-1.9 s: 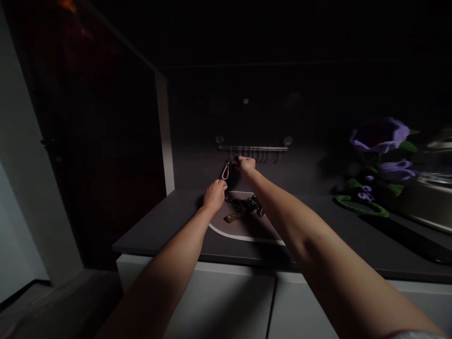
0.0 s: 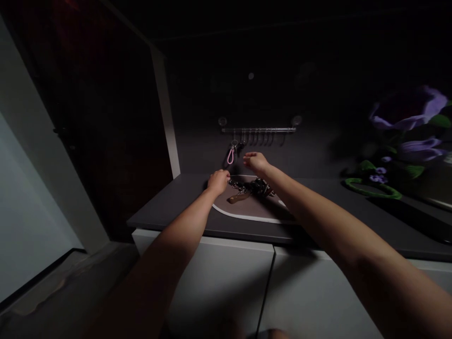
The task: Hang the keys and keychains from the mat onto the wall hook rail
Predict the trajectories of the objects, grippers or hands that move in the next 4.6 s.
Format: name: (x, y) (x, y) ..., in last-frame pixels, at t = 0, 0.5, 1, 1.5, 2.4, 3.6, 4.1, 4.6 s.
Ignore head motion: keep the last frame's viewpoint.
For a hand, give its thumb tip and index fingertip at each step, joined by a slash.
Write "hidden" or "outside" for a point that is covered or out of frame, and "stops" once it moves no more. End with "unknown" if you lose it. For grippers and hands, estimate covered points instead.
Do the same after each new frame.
small silver key set: hidden (234, 184) (233, 184) (233, 181) (241, 178) (253, 153) (248, 146) (246, 147)
left hand: (229, 178)/(230, 178) (231, 179)/(229, 182) (231, 180)/(229, 183) (229, 174)/(231, 176) (244, 170)/(241, 171) (234, 173)/(236, 177) stops
right hand: (243, 159)/(244, 155) (248, 182)/(244, 182) (246, 183)/(242, 183) (247, 183)/(243, 183) (245, 174)/(244, 174) (253, 148)/(254, 150) (249, 142)/(247, 141) (247, 143)/(248, 142)

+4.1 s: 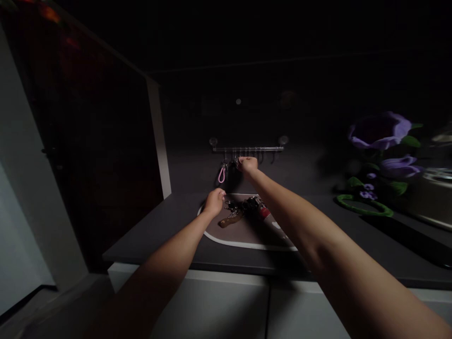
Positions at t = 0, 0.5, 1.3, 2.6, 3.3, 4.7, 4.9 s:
metal keys on a round ring: hidden hidden hidden hidden (234, 206) (234, 195) (234, 194)
left hand: (223, 192)/(226, 197) (222, 192)/(225, 196) (221, 194)/(225, 196) (227, 204)/(229, 203) (229, 206)/(230, 208) (231, 189)/(230, 193) (230, 188)/(231, 192)
right hand: (238, 160)/(237, 159) (237, 161)/(237, 160) (237, 165)/(237, 164) (240, 183)/(241, 180) (244, 199)/(239, 197) (236, 195)/(236, 194) (239, 193)/(237, 193)

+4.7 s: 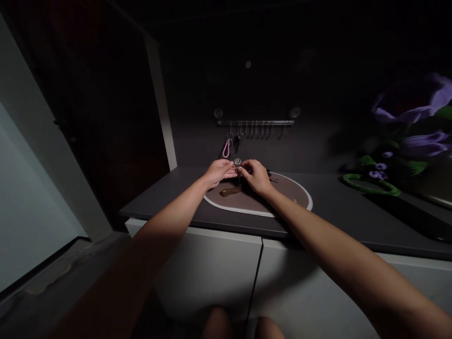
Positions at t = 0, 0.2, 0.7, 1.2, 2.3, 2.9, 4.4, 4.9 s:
metal keys on a round ring: (237, 168) (238, 167) (242, 167) (243, 169) (249, 137) (246, 140) (244, 144) (244, 144)
left hand: (234, 162)/(234, 166) (234, 161)/(235, 165) (232, 161)/(235, 167) (241, 171)/(240, 174) (230, 166)/(231, 172) (231, 166)/(231, 172) (237, 160)/(238, 163) (254, 158)/(254, 159)
right hand: (240, 168)/(240, 167) (242, 166)/(241, 166) (247, 162)/(246, 163) (247, 161)/(245, 161) (251, 130)/(250, 131) (251, 135)/(249, 134) (258, 136)/(259, 137) (271, 154)/(272, 156)

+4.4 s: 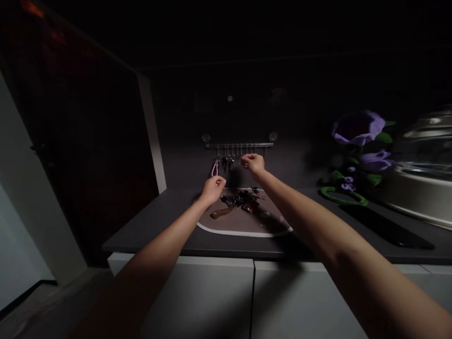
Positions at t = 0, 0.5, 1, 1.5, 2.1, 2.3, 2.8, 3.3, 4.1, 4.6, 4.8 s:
black-headed key bunch: hidden (257, 191) (257, 191) (257, 191) (257, 191) (258, 191) (256, 189) (248, 181) (245, 182) stops
left hand: (225, 181)/(226, 183) (240, 178)/(241, 179) (238, 182)/(238, 183) (237, 183)/(238, 184) (238, 184)/(238, 185) (238, 184)/(238, 185) (237, 182)/(238, 183) (238, 178)/(240, 173) (241, 183)/(243, 179) (240, 178)/(241, 179) (238, 176)/(239, 177)
right hand: (242, 157)/(243, 158) (255, 173)/(256, 175) (260, 190)/(259, 190) (257, 193)/(256, 191) (256, 193)/(256, 191) (257, 193)/(256, 192) (256, 187)/(255, 188) (248, 176)/(250, 177) (247, 176)/(247, 176) (244, 177)/(244, 177) (242, 178)/(243, 177)

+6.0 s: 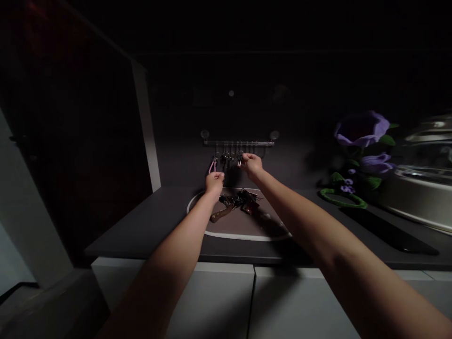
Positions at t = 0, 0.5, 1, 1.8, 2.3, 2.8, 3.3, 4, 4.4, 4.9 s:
key bunch with dark brown leather strap: hidden hidden hidden (230, 199) (230, 199) (232, 198) (232, 189) (228, 175) (231, 179) (230, 178)
left hand: (223, 174)/(224, 174) (219, 174)/(220, 174) (217, 174)/(219, 174) (223, 185)/(225, 183) (229, 195)/(232, 194) (228, 196)/(231, 194) (230, 182)/(233, 180) (228, 169)/(229, 166) (224, 162)/(224, 162) (218, 159)/(222, 159)

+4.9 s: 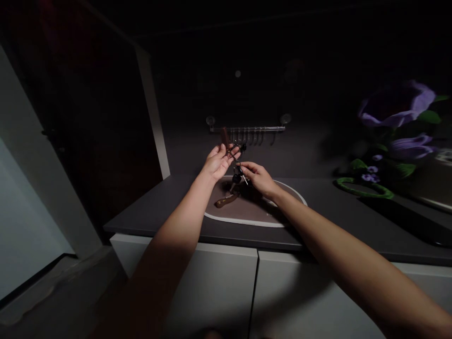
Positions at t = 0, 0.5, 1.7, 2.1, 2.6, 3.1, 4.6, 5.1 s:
key bunch with dark brown leather strap: (235, 164) (235, 166) (254, 162) (256, 161) (257, 156) (252, 149) (246, 154) (246, 154)
left hand: (224, 145)/(227, 145) (227, 145)/(231, 145) (241, 162)/(243, 163) (247, 165)/(247, 172) (239, 160)/(240, 162) (227, 158)/(230, 158) (227, 170)/(229, 170) (227, 178)/(227, 178)
right hand: (240, 168)/(236, 166) (238, 173)/(234, 168) (262, 150)/(260, 153) (263, 149)/(261, 152) (260, 142)/(261, 145) (254, 134)/(254, 139) (248, 149)/(248, 149) (245, 173)/(242, 171)

